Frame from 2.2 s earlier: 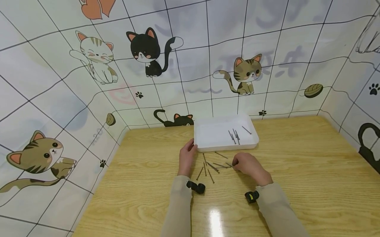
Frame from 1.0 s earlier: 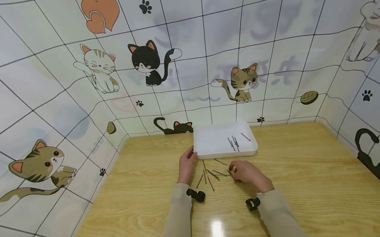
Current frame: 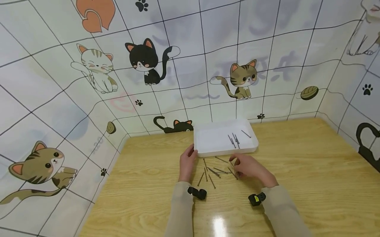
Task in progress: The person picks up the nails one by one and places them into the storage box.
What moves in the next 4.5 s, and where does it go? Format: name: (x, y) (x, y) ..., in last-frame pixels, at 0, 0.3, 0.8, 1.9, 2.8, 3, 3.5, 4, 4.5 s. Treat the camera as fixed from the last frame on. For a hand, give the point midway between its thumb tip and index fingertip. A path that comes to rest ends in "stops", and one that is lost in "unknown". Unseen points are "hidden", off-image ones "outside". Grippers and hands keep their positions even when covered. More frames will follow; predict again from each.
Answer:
thin dark metal nail: (233, 166) (235, 160) (229, 143) (229, 136) hidden hidden hidden (231, 137) (232, 138)
right hand: (235, 165) (235, 157) (230, 141) (230, 134) (232, 140) (232, 139) (232, 137) (234, 136) (233, 134)

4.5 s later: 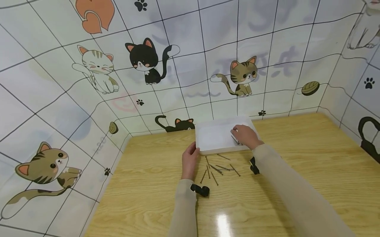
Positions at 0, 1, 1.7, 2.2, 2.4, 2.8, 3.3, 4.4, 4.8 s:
right hand: (234, 131) (232, 141) (233, 148) (232, 151) (232, 152) (235, 154) (234, 160) (232, 168) (233, 168)

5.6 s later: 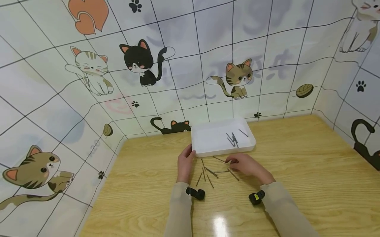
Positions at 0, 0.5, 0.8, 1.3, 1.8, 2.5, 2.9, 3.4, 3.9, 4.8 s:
thin gray metal nail: (228, 165) (229, 162) (230, 158) (231, 157) (232, 154) (232, 142) (229, 137) (223, 133) (222, 134) hidden
right hand: (231, 164) (231, 159) (232, 157) (232, 154) (233, 153) (233, 140) (230, 134) (225, 132) (224, 135) (226, 136)

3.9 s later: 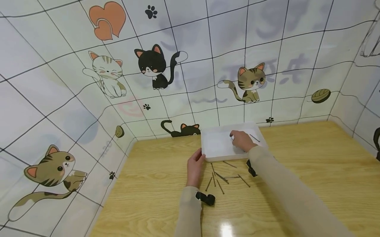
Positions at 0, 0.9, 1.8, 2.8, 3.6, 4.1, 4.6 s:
right hand: (235, 139) (236, 140) (233, 139) (238, 155) (241, 158) (242, 165) (240, 173)

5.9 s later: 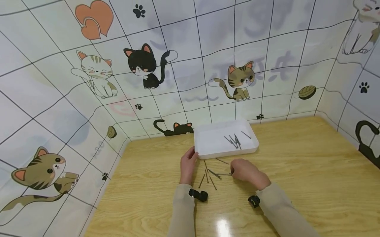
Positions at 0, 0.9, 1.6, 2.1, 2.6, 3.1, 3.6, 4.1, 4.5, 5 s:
long brownish metal nail: (233, 172) (233, 170) (233, 169) (233, 167) (232, 165) (224, 143) (223, 137) (224, 139) stops
right hand: (237, 174) (235, 171) (235, 168) (234, 167) (233, 165) (225, 144) (224, 137) (226, 140) (227, 141) (229, 141)

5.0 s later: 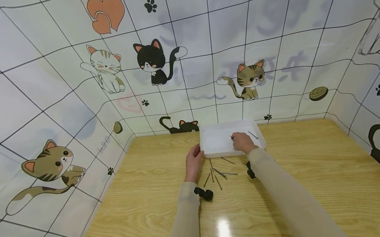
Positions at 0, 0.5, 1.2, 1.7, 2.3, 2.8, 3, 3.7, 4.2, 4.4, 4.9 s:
right hand: (236, 140) (236, 141) (235, 140) (236, 139) (232, 149) (232, 158) (231, 160) (228, 163) (227, 169) stops

